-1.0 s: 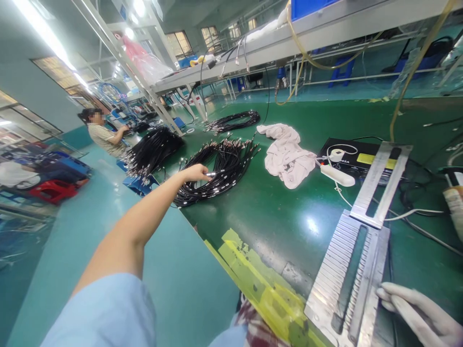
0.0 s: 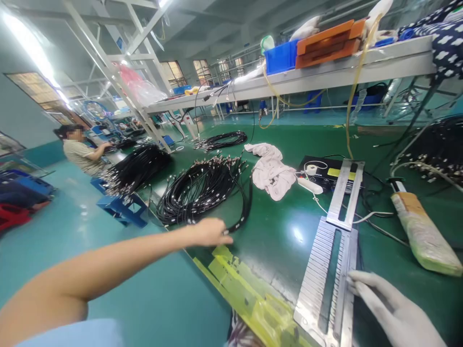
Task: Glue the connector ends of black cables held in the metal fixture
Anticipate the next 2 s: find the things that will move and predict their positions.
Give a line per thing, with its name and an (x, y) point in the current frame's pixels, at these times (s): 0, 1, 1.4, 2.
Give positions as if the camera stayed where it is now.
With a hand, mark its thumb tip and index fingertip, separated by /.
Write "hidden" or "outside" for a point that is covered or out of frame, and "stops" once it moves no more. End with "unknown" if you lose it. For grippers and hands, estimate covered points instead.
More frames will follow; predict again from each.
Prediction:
small bundle of black cables: (239, 223) (219, 335) (240, 326) (235, 290)
left hand: (229, 236)/(215, 232) (225, 291)/(219, 287) (227, 226)/(219, 225) unknown
right hand: (348, 285)/(342, 277) (268, 207)/(266, 213) unknown

